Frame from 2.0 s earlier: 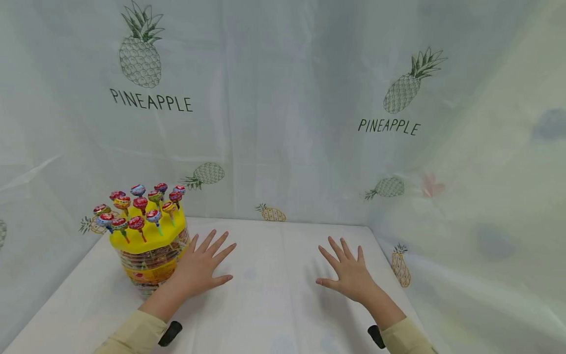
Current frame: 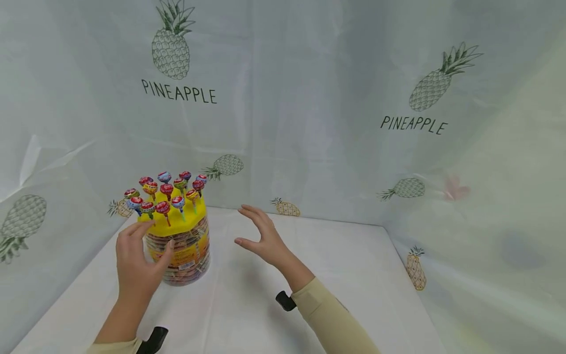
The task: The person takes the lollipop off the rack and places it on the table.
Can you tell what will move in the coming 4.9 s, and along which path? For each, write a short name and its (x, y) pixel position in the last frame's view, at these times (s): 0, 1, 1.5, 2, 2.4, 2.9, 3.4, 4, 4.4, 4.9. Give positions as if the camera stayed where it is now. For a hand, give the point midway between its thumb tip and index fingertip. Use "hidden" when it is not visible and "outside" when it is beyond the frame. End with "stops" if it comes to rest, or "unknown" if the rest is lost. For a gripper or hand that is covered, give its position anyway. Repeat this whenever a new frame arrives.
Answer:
lollipop jar with yellow rack lid: (178, 239) (179, 236) (184, 234) (196, 233) (202, 236) stops
blue lollipop: (202, 179) (202, 179) (202, 179) (220, 185) (228, 186) (243, 188) (252, 215) (249, 243) (248, 252) (248, 252)
left hand: (159, 233) (163, 215) (166, 208) (177, 209) (181, 210) stops
right hand: (236, 225) (211, 191) (207, 188) (218, 189) (225, 186) (242, 187) (251, 216) (248, 244) (247, 253) (246, 255)

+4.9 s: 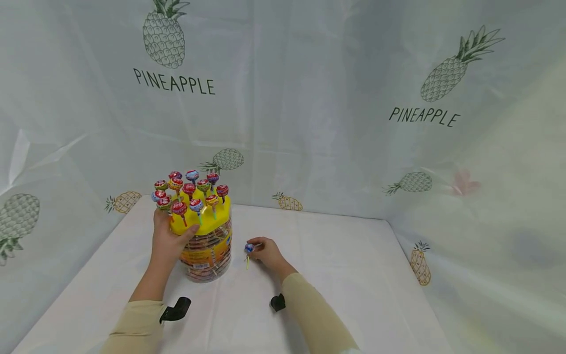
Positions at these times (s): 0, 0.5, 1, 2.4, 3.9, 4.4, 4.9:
dark red lollipop: (223, 191) (223, 191) (223, 191) (223, 191) (232, 188) (248, 196) (253, 215)
right hand: (247, 252) (247, 253) (247, 253) (228, 202) (228, 198) (244, 203) (250, 220)

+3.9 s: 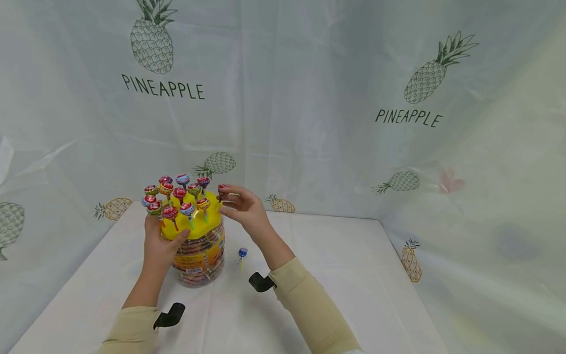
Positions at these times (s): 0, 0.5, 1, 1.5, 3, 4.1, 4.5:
dark red lollipop: (223, 191) (239, 199) (245, 217) (251, 231) (253, 252) stops
right hand: (219, 201) (236, 205) (243, 222) (248, 238) (249, 259) stops

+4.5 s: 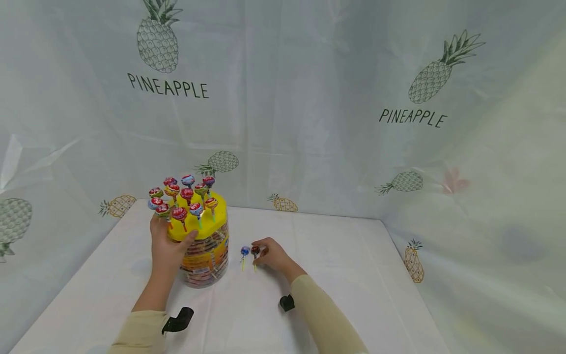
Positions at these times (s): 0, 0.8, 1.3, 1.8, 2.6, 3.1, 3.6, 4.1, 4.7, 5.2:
orange lollipop: (211, 204) (211, 204) (211, 204) (215, 205) (235, 199) (253, 213) (261, 231) (262, 244) (265, 251) (265, 251)
right hand: (252, 257) (242, 216) (220, 220) (214, 220) (233, 211) (251, 221) (259, 236) (261, 248) (263, 256) (263, 256)

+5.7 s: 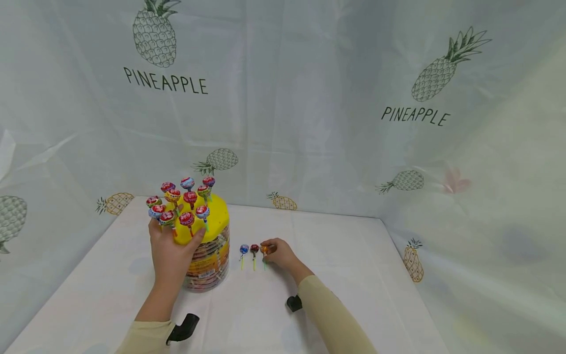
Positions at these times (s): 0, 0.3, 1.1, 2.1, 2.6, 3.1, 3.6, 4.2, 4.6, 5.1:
purple lollipop: (209, 182) (209, 182) (209, 182) (208, 184) (207, 184) (217, 180) (247, 194) (263, 219) (270, 233) (274, 244)
right hand: (261, 256) (261, 255) (242, 211) (203, 194) (203, 189) (215, 180) (245, 195) (261, 222) (269, 235) (273, 248)

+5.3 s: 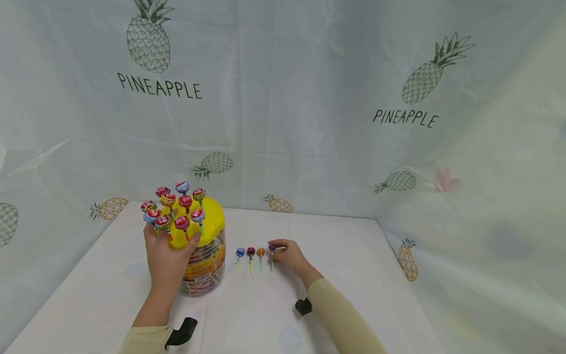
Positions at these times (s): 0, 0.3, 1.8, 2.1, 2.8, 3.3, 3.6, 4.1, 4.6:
right hand: (269, 254) (267, 257) (267, 259) (268, 259) (270, 240) (250, 217) (228, 212) (205, 207) (198, 203)

